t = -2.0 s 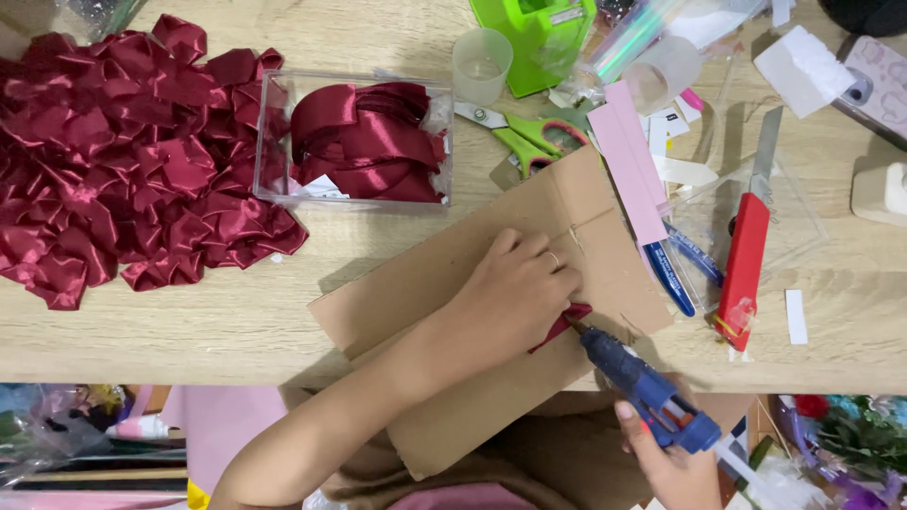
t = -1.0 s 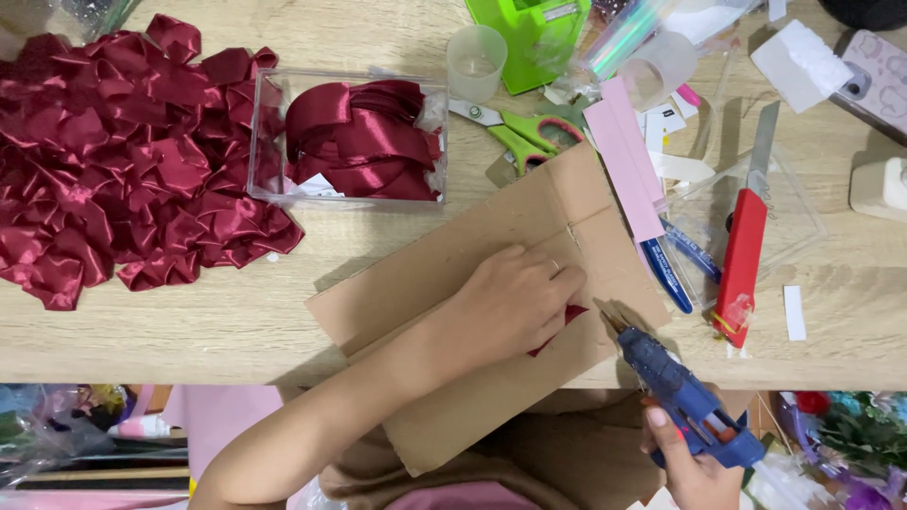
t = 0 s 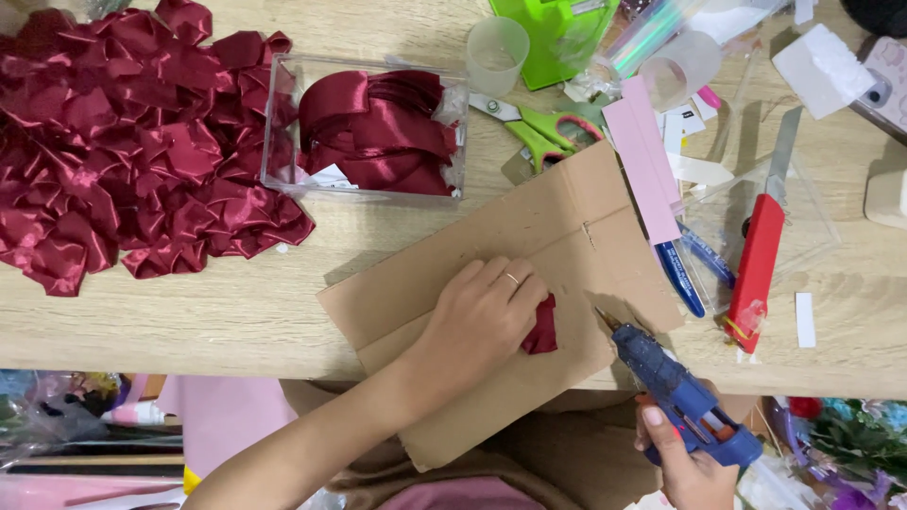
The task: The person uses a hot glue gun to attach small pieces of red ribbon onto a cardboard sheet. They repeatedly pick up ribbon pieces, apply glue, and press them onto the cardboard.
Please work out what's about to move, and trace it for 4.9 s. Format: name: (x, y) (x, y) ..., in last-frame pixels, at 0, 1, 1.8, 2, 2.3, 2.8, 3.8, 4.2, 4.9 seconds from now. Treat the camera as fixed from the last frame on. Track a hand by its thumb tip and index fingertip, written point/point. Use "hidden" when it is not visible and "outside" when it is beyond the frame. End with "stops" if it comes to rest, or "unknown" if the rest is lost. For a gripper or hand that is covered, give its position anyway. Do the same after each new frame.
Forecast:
blue hot glue gun: (677, 392) (638, 395) (639, 392) (641, 393) (645, 395) (642, 392) (638, 391) (653, 397) (647, 397)
left hand: (515, 286)/(523, 305) (530, 298)/(527, 308) (514, 302)/(538, 303) (532, 307)/(537, 304) (531, 307)/(540, 304) (530, 311)/(540, 307) (530, 308)/(539, 306) (529, 309)/(536, 309) (530, 316)/(539, 305)
right hand: (650, 404)/(651, 396) (613, 411)/(624, 393) (615, 411)/(626, 393) (618, 412)/(633, 403) (621, 409)/(638, 396) (620, 408)/(631, 392) (615, 408)/(634, 406) (627, 413)/(645, 408) (622, 415)/(643, 407)

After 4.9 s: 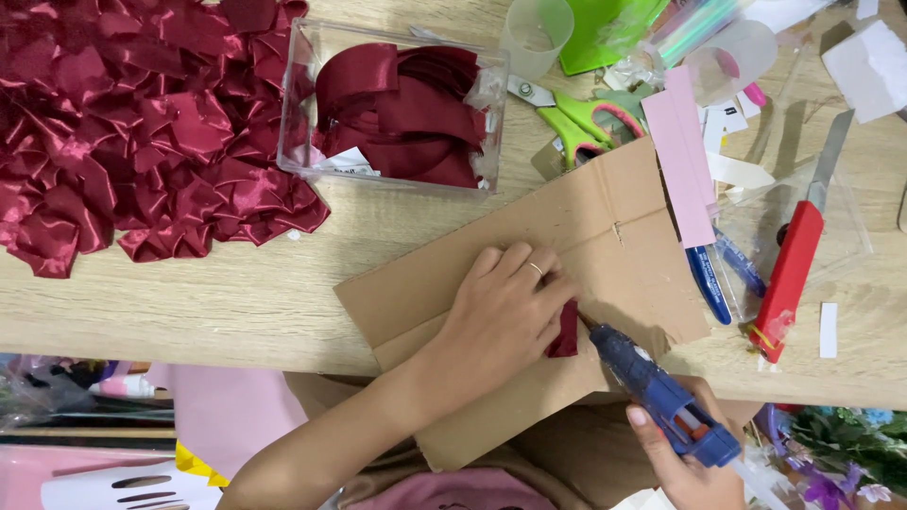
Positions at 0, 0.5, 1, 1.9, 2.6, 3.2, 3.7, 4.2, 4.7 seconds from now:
left hand: (551, 307)/(563, 297) (551, 307)/(566, 298) (554, 295)/(563, 293) (548, 292)/(562, 298) (549, 289)/(552, 296) (545, 286)/(548, 297) (539, 281)/(545, 302) (541, 286)/(548, 300) (544, 294)/(555, 294)

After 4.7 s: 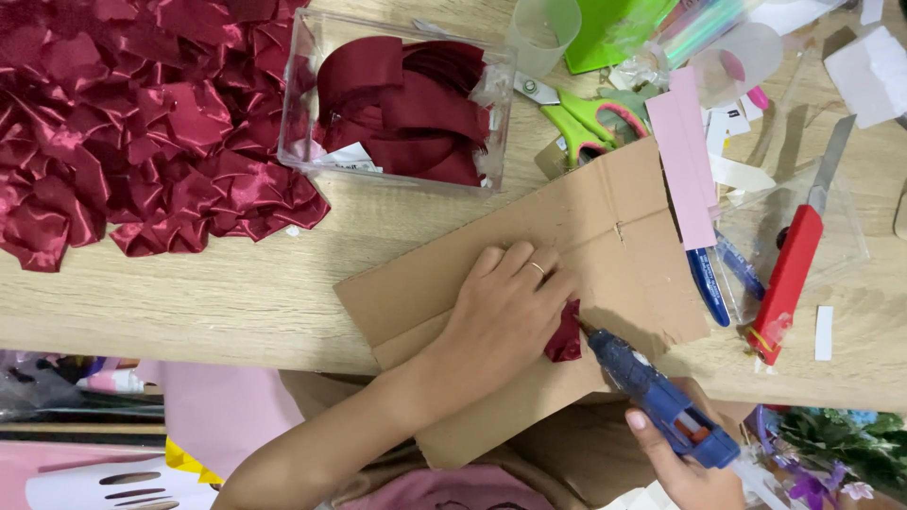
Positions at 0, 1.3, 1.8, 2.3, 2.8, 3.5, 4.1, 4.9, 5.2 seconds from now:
blue hot glue gun: (659, 397) (658, 395) (680, 414) (663, 417) (800, 379) (745, 314) (746, 315) (721, 324) (706, 318)
folded red ribbon petal: (565, 334) (563, 334) (563, 333) (562, 334) (567, 336) (507, 326) hidden hidden hidden
left hand: (546, 290)/(558, 291) (545, 288)/(550, 295) (550, 289)/(554, 294) (552, 290)/(554, 298) (550, 318)/(561, 280) (501, 325)/(518, 311) (131, 99)/(4, 5) (460, 135)/(461, 99) (453, 113)/(446, 116)
right hand: (636, 411)/(649, 405) (631, 410)/(652, 412) (650, 428)/(665, 402) (643, 437)/(663, 405) (775, 407)/(719, 383) (721, 326)/(705, 302) (704, 311)/(684, 310) (684, 326)/(673, 312) (672, 324)/(663, 312)

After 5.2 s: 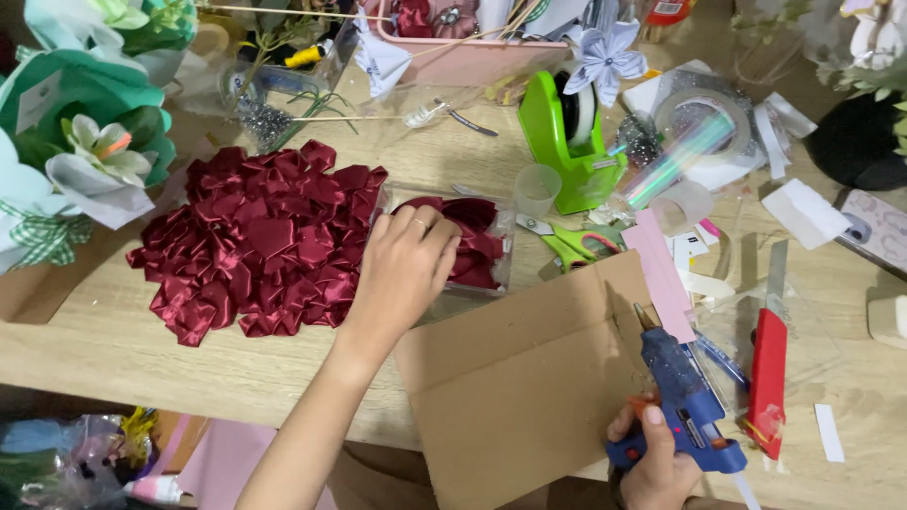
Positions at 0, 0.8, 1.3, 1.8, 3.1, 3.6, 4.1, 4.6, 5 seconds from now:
blue hot glue gun: (683, 404) (678, 403) (711, 408) (707, 408) (641, 397) (645, 402) (637, 395) (662, 407) (656, 405)
red satin ribbon strip: hidden hidden (565, 345) (565, 375) (562, 351) stops
left hand: (453, 236)/(448, 238) (452, 233)/(454, 228) (549, 357)/(538, 331) (556, 389)/(558, 372) (555, 376)/(559, 340) (536, 370)/(556, 339) (540, 366)/(558, 340) (533, 369)/(557, 337) (533, 372)/(559, 335)
right hand: (652, 409)/(647, 400) (651, 407)/(638, 401) (678, 416)/(657, 423) (671, 416)/(657, 417) (619, 415)/(617, 399) (620, 420)/(622, 413) (617, 414)/(623, 398) (636, 424)/(642, 412) (635, 422)/(642, 414)

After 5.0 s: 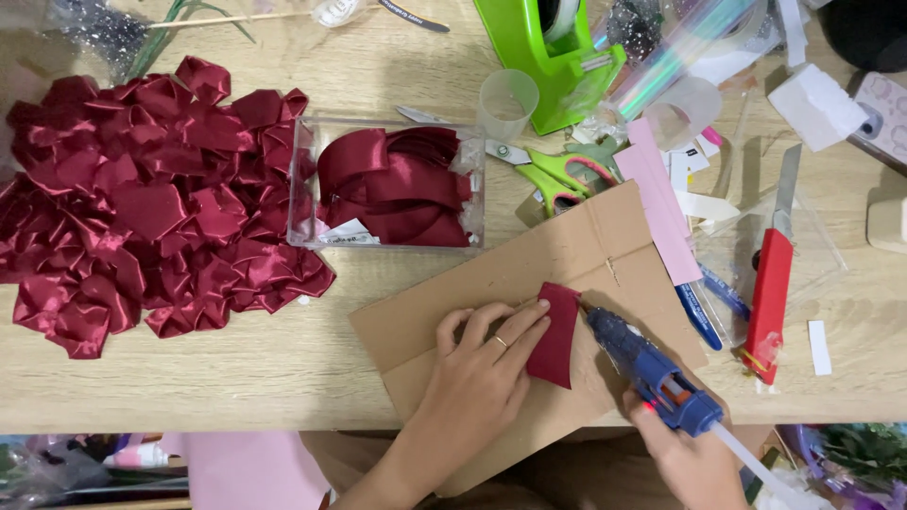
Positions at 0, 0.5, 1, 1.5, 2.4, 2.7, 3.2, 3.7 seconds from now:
blue hot glue gun: (651, 371) (648, 391) (624, 434) (620, 438) (661, 449) (660, 448) (701, 448) (653, 417)
left hand: (518, 363)/(546, 320) (518, 360)/(545, 320) (501, 356)/(541, 314) (488, 359)/(540, 316) (507, 350)/(539, 333) (528, 344)/(526, 352) (530, 334)/(526, 342) (524, 334)/(526, 344)
right hand: (630, 394)/(635, 379) (624, 417)/(640, 380) (607, 459)/(618, 415) (602, 464)/(618, 420) (646, 486)/(654, 427) (646, 484)/(663, 423) (668, 463)/(693, 446) (639, 449)/(637, 405)

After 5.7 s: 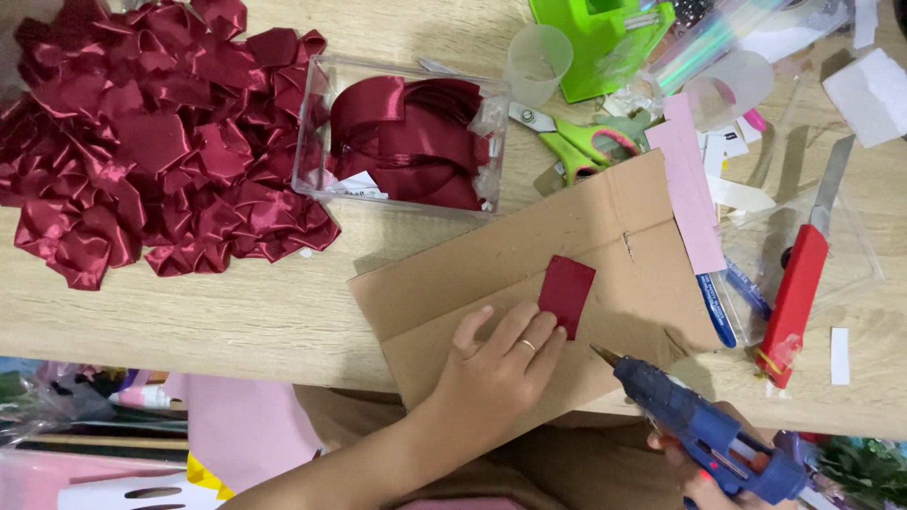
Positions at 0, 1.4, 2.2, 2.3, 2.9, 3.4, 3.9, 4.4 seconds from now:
blue hot glue gun: (701, 428) (694, 394) (674, 389) (693, 396) (667, 380) (681, 390) (693, 393) (665, 381)
left hand: (536, 337)/(551, 342) (543, 368)/(577, 336) (550, 372)/(577, 340) (547, 370)/(578, 340) (544, 374)/(575, 340) (545, 372)/(579, 338) (538, 365)/(565, 339) (538, 367)/(557, 344)
right hand: (686, 446)/(669, 429) (667, 420)/(669, 401) (652, 414)/(653, 391) (663, 419)/(667, 398) (646, 412)/(644, 381) (660, 422)/(680, 373) (666, 418)/(661, 404) (647, 412)/(653, 373)

